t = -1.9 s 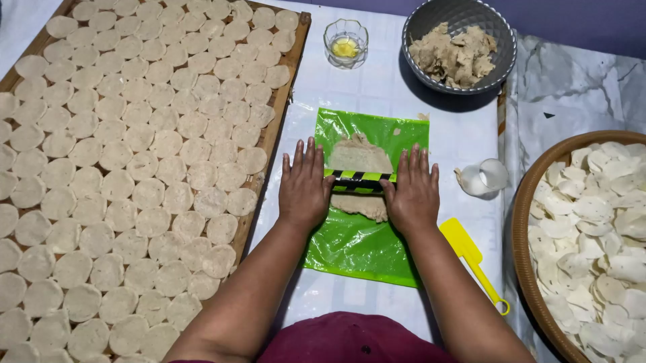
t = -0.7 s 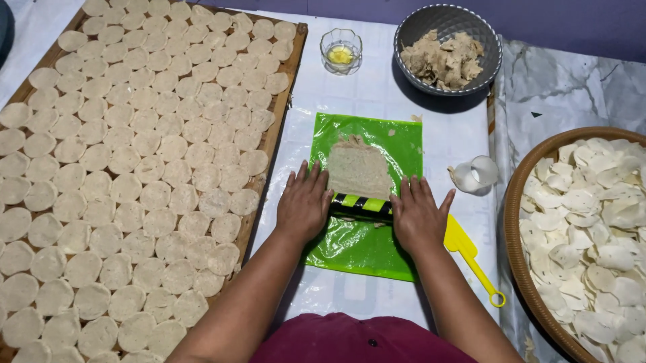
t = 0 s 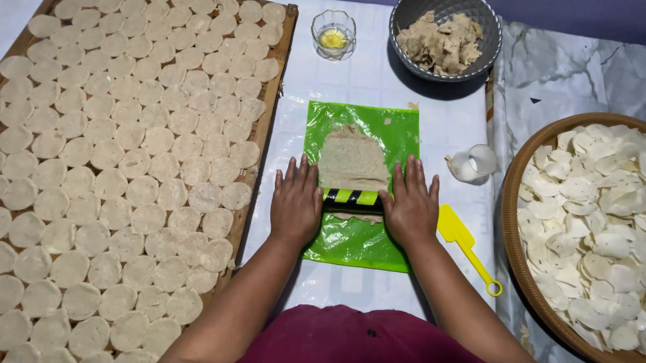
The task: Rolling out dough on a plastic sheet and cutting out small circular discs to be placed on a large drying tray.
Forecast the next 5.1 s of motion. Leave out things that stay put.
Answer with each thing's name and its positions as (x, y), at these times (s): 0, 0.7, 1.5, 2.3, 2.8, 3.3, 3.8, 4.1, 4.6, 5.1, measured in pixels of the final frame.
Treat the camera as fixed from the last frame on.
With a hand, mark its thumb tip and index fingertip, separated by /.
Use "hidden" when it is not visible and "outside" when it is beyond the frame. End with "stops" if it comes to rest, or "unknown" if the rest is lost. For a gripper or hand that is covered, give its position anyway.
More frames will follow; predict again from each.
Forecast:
green and black striped rolling pin: (353, 200) (358, 214) (360, 267) (357, 208) (360, 153) (357, 165) (357, 195) (359, 198) (356, 211) (353, 239)
left hand: (319, 188)/(312, 164) (323, 177)/(314, 148) (323, 276)/(317, 244) (330, 208)/(318, 176) (328, 116)/(320, 86) (327, 135)/(318, 106) (327, 200)/(319, 170) (325, 183)/(311, 158) (321, 185)/(313, 156) (321, 239)/(313, 210)
right hand: (382, 191)/(399, 163) (390, 178)/(398, 154) (395, 277)/(410, 245) (380, 224)/(402, 191) (385, 122)/(396, 95) (382, 135)/(393, 109) (381, 197)/(400, 167) (397, 177)/(407, 154) (383, 183)/(390, 157) (383, 238)/(396, 206)

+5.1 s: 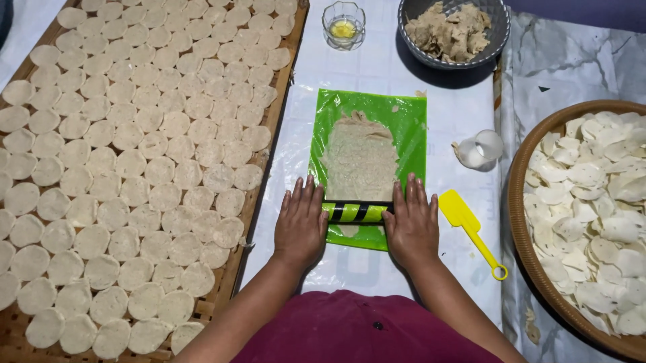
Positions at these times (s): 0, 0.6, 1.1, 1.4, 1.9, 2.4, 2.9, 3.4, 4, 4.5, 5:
green and black striped rolling pin: (356, 213) (358, 237) (369, 156) (364, 130) (363, 110) (363, 130) (365, 112) (366, 90) (362, 83) (360, 118) (361, 92)
left hand: (325, 212)/(318, 184) (316, 245)/(316, 218) (328, 158)/(328, 134) (339, 110)/(330, 85) (338, 68)/(327, 40) (338, 113)/(326, 86) (343, 115)/(334, 89) (345, 65)/(332, 42) (321, 68)/(314, 38) (340, 118)/(332, 92) (343, 60)/(331, 33)
right hand: (386, 213)/(399, 182) (403, 253)/(403, 225) (384, 177)/(403, 144) (387, 117)/(403, 91) (387, 74)/(402, 46) (381, 124)/(401, 92) (368, 130)/(385, 98) (377, 74)/(389, 58) (394, 107)/(392, 83) (368, 125)/(384, 97) (370, 66)/(383, 47)

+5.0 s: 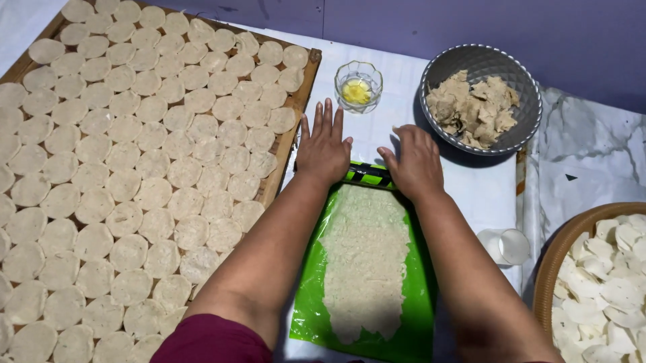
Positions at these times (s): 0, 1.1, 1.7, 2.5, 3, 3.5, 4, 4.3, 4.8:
green and black striped rolling pin: (368, 175) (367, 276) (360, 322) (362, 343) outside outside (374, 285) (372, 241) (371, 276)
left hand: (350, 139)/(339, 107) (343, 227)/(322, 187) (327, 309)/(326, 273) (326, 316)/(323, 275) outside/(323, 340) outside/(325, 357) (341, 280)/(339, 246) (350, 207)/(342, 174) (342, 269)/(338, 234)
right hand: (381, 150)/(396, 129) (397, 243)/(411, 217) (389, 311)/(414, 276) (396, 321)/(408, 288) outside/(413, 351) outside (389, 294)/(420, 262) (401, 217)/(416, 186) (392, 278)/(411, 242)

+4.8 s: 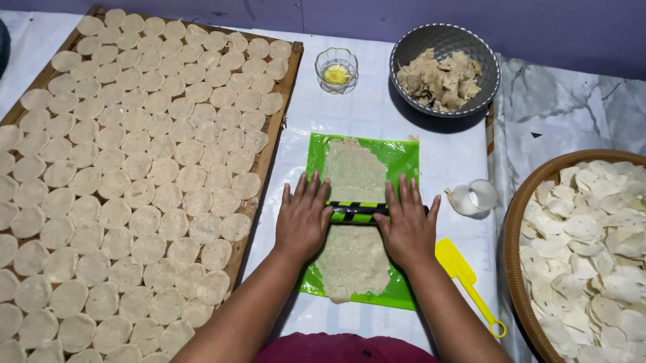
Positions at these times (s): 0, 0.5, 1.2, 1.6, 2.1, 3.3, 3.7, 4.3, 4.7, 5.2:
green and black striped rolling pin: (356, 213) (355, 222) (353, 156) (356, 161) (355, 145) (356, 134) (356, 138) (429, 186) (438, 219) (438, 219)
small translucent plastic cutter cup: (473, 198) (473, 198) (473, 198) (473, 198) (473, 198) (473, 198) (473, 198) (473, 198) (469, 196) (427, 224)
left hand: (330, 208)/(325, 179) (326, 252)/(320, 219) (330, 115)/(317, 93) (330, 127)/(318, 102) (333, 128)/(323, 106) (316, 155)/(331, 138) (331, 159)/(314, 135) (309, 243)/(293, 214) (299, 267)/(291, 241) (294, 273)/(292, 252)
right hand: (376, 215)/(390, 182) (360, 261)/(374, 225) (360, 127)/(371, 103) (358, 174)/(366, 148) (350, 133)/(362, 114) (356, 180)/(356, 148) (381, 157)/(376, 128) (430, 228)/(454, 204) (465, 204)/(489, 173) (422, 255)/(434, 212)

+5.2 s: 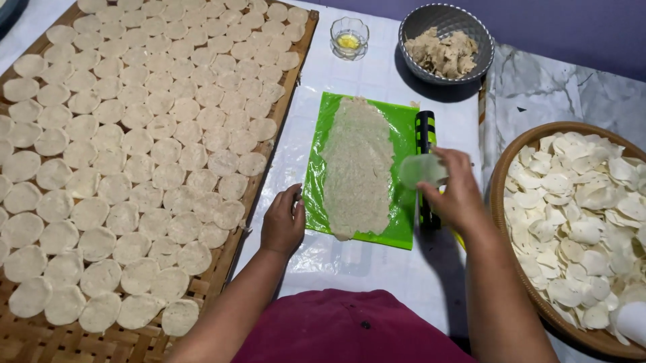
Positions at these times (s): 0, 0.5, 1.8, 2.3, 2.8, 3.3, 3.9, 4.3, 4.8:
small translucent plastic cutter cup: (423, 171) (377, 221) (372, 215) (370, 217) (373, 218) (345, 208) (343, 204) (339, 209) (339, 210)
right hand: (419, 188)/(433, 148) (381, 238)/(375, 202) (364, 198)/(369, 202) (363, 199)/(367, 204) (366, 227)/(380, 202) (340, 219)/(346, 189) (323, 191)/(330, 189) (325, 194)/(328, 195) (323, 193)/(328, 195)

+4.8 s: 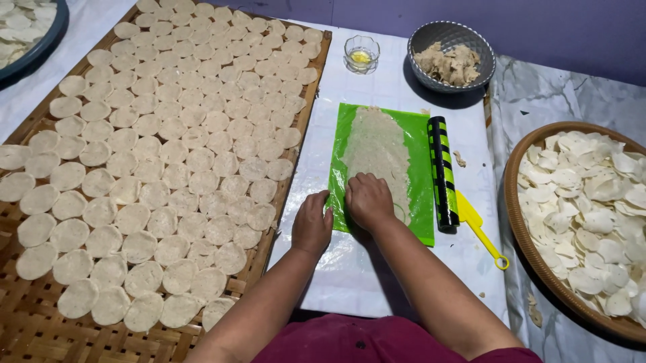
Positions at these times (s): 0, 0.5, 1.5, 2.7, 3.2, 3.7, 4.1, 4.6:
small translucent plastic cutter cup: (362, 204) (368, 192) (395, 185) (391, 182) (369, 171) stops
left hand: (331, 209)/(327, 191) (337, 231)/(328, 207) (340, 233)/(335, 213) (338, 231)/(338, 219) stops
right hand: (347, 188)/(352, 190) (365, 198)/(366, 170) (386, 189)/(392, 166) (379, 180)/(389, 169) (358, 168)/(367, 150) (353, 174)/(360, 159) (355, 175)/(361, 159) (358, 171)/(364, 158)

